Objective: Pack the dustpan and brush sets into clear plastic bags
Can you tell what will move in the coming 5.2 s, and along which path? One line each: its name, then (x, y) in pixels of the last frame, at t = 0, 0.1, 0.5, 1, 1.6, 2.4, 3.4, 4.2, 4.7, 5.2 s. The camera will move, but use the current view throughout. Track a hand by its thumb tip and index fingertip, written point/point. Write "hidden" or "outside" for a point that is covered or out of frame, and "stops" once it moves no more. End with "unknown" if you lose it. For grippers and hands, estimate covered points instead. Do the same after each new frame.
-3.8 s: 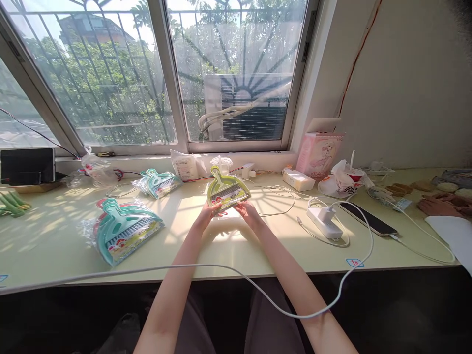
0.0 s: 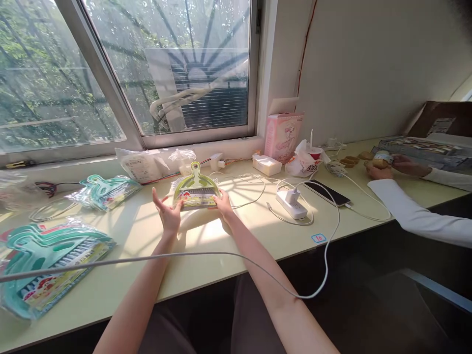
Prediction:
bagged lime-green dustpan and brush set: (196, 190) (195, 190) (194, 194) (195, 190) (185, 197) (41, 266) (81, 248) stops
teal dustpan: (107, 192) (107, 192) (107, 192) (107, 192) (107, 192) (107, 192) (107, 192) (110, 191) (107, 192) (166, 209)
teal hand brush: (105, 191) (105, 191) (105, 191) (105, 191) (105, 191) (105, 191) (105, 191) (108, 191) (105, 192) (164, 208)
colorful paper label card: (116, 198) (116, 198) (116, 198) (116, 198) (116, 198) (116, 198) (116, 198) (118, 198) (119, 197) (160, 218)
clear plastic bag: hidden hidden hidden hidden hidden hidden hidden (119, 192) (116, 193) (174, 207)
left hand: (182, 200)/(163, 189) (182, 201)/(159, 193) (184, 199)/(185, 199) (188, 196)/(188, 197) (187, 206)/(182, 203) (77, 273)/outside (102, 247)/(70, 236) (135, 194)/(133, 193) (140, 196)/(139, 197) (188, 211)/(189, 211)
right hand: (211, 195)/(212, 187) (211, 196)/(213, 188) (211, 194)/(213, 188) (206, 198)/(216, 187) (199, 200)/(208, 188) (194, 214)/(195, 213) (194, 213)/(194, 219) (193, 220)/(189, 226) (194, 221)/(190, 226) (198, 205)/(199, 198)

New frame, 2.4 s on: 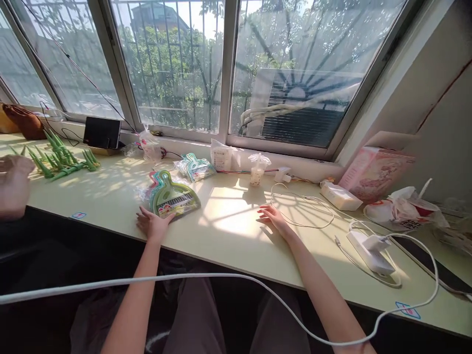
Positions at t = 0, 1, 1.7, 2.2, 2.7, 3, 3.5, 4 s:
bagged lime-green dustpan and brush set: (173, 199) (196, 198) (196, 198) (196, 198) (196, 198) (198, 203) (197, 194) (197, 200)
teal dustpan: (197, 168) (197, 168) (200, 167) (199, 168) (239, 197) (264, 215) (263, 216) (259, 214)
teal hand brush: (196, 167) (196, 167) (199, 166) (198, 167) (238, 195) (260, 210) stops
colorful paper label card: (202, 173) (202, 173) (204, 174) (206, 174) (233, 201) (258, 226) (258, 225) (263, 223)
clear plastic bag: hidden hidden (215, 167) (212, 167) (251, 191) (269, 214) (273, 216) (279, 214)
left hand: (176, 213)/(140, 206) (195, 204)/(184, 188) (213, 176)/(211, 174) (216, 179)/(214, 178) (253, 205)/(253, 206) (215, 220)/(212, 205) (190, 206)/(193, 198) (250, 198)/(242, 196)
right hand: (262, 210)/(261, 210) (259, 210)/(256, 215) (255, 215)/(250, 219) (256, 216)/(251, 219) (264, 204)/(264, 199) (254, 212)/(252, 209) (255, 213)/(251, 214) (269, 213)/(271, 210)

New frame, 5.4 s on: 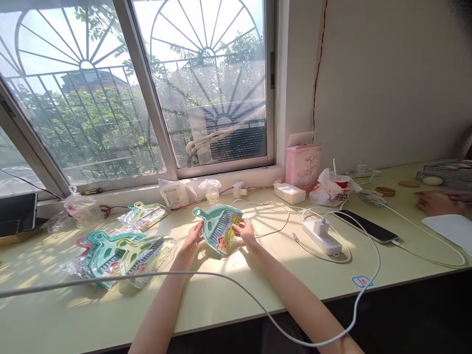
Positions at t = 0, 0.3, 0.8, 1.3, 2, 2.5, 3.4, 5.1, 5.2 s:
teal dustpan: (220, 226) (222, 229) (227, 214) (205, 216) (228, 221) (200, 219) (207, 220) (236, 233) (238, 233)
teal hand brush: (217, 224) (219, 227) (225, 212) (203, 214) (232, 215) (257, 219) (252, 234) (237, 227) (238, 228)
colorful paper label card: (229, 234) (230, 236) (234, 224) (271, 219) (268, 226) stops
left hand: (208, 218)/(209, 223) (192, 222)/(190, 223) (199, 215)/(198, 210) (191, 218)/(189, 215) (228, 233)/(229, 220) (189, 213)/(193, 220) (190, 217)/(189, 213) (233, 230)/(231, 221) (234, 231)/(232, 221)
right hand: (230, 224)/(235, 222) (232, 225)/(238, 220) (237, 218)/(242, 214) (268, 207)/(273, 206) (225, 222)/(230, 219) (248, 207)/(256, 213) (251, 211)/(254, 214) (234, 213)/(236, 215) (235, 213)/(237, 215)

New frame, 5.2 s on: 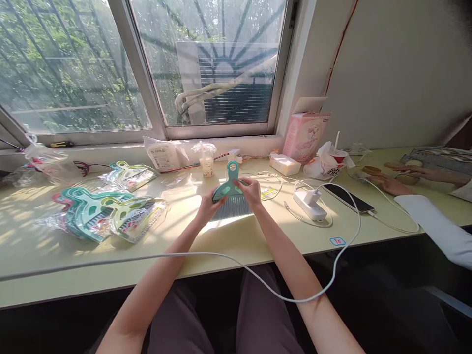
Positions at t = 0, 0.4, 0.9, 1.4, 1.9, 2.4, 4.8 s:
teal dustpan: (232, 199) (221, 190) (209, 186) (215, 187) stops
teal hand brush: (232, 194) (220, 188) (206, 185) (212, 186) stops
colorful paper label card: (269, 192) (256, 197) (257, 171) (225, 186) (217, 188) (217, 197) (222, 196)
left hand: (228, 196)/(226, 187) (214, 187)/(210, 184) (203, 185)/(198, 182) (210, 185)/(207, 182) stops
right hand: (231, 179)/(232, 181) (253, 182)/(256, 179) (254, 170)/(250, 172) (220, 187)/(219, 182) (219, 188)/(221, 181) (213, 202)/(221, 178) (230, 187)/(233, 189)

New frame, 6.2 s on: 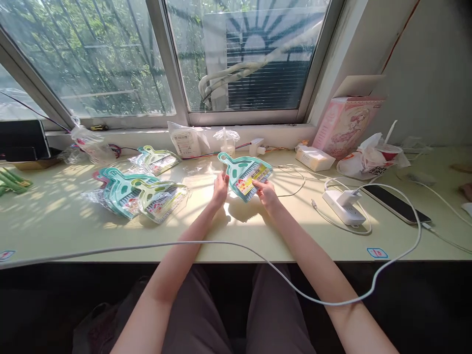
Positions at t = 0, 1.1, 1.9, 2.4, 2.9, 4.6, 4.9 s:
clear plastic bag: (202, 176) (200, 170) (199, 160) (212, 163) (235, 171) (243, 181) (241, 183)
left hand: (229, 172)/(225, 171) (212, 177)/(216, 178) (210, 170)/(213, 169) (205, 172)/(193, 157) (241, 181)/(231, 163) (247, 179)/(246, 167) (240, 183)/(250, 175)
right hand: (251, 181)/(256, 177) (253, 186)/(257, 180) (250, 180)/(254, 175) (248, 177)/(252, 173) (253, 176)/(258, 174) (242, 181)/(246, 179) (242, 181)/(246, 181)

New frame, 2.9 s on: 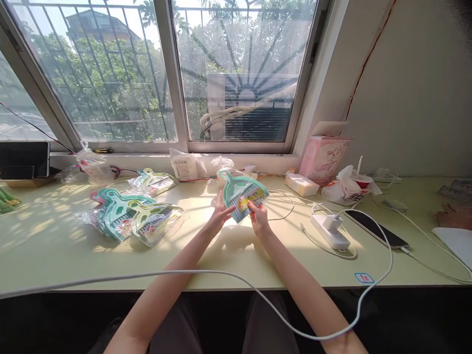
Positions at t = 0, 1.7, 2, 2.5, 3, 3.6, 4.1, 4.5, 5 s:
teal dustpan: (243, 194) (237, 194) (234, 197) (232, 200) (242, 193) (242, 193) (252, 192) (254, 191) (241, 194)
teal hand brush: (240, 191) (232, 191) (231, 194) (229, 197) (239, 190) (241, 191) (250, 189) (252, 188) (239, 192)
colorful paper label card: (248, 201) (245, 200) (244, 204) (243, 201) (251, 199) (252, 200) (256, 201) (257, 199) (246, 203)
clear plastic bag: (230, 196) (236, 205) (235, 206) (233, 205) (239, 195) (242, 193) (252, 187) (254, 185) (242, 191)
left hand: (236, 205)/(227, 188) (240, 203)/(240, 192) (234, 207)/(244, 200) (234, 204)/(240, 193) (236, 208)/(245, 192) (237, 210)/(248, 198) (239, 211)/(244, 203) (240, 203)/(234, 190) (239, 203)/(233, 198)
right hand: (246, 200)/(251, 199) (236, 205)/(240, 203) (236, 205)/(240, 205) (236, 208)/(238, 204) (245, 203)/(248, 199) (246, 205)/(251, 201) (255, 198)/(259, 197) (257, 199)/(261, 196) (245, 202)/(250, 197)

